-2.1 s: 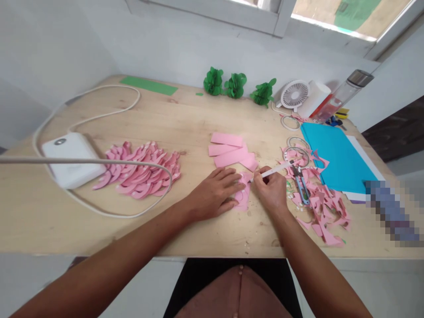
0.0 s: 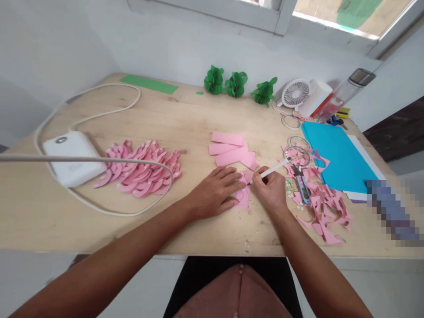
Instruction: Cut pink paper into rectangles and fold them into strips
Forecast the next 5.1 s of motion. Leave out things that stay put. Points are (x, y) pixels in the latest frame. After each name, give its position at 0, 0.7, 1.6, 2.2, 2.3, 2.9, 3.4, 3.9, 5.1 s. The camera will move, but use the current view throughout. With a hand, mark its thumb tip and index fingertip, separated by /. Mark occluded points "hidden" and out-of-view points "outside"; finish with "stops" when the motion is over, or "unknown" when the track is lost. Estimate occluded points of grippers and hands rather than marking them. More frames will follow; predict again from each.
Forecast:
white pen: (271, 170) (269, 170) (268, 171) (267, 172) (267, 172) (266, 173) (274, 170) (273, 184) (269, 184)
right hand: (255, 175)/(254, 182) (254, 176)/(254, 182) (253, 177)/(252, 182) (252, 177)/(251, 184) (252, 177)/(251, 184) (251, 177)/(251, 183) (256, 172)/(255, 180) (256, 182)/(255, 188) (254, 183)/(252, 188)

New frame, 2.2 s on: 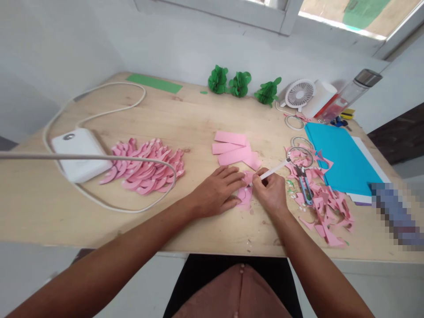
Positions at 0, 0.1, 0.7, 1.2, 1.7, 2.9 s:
white pen: (270, 172) (270, 172) (269, 173) (277, 170) (276, 185) (272, 185)

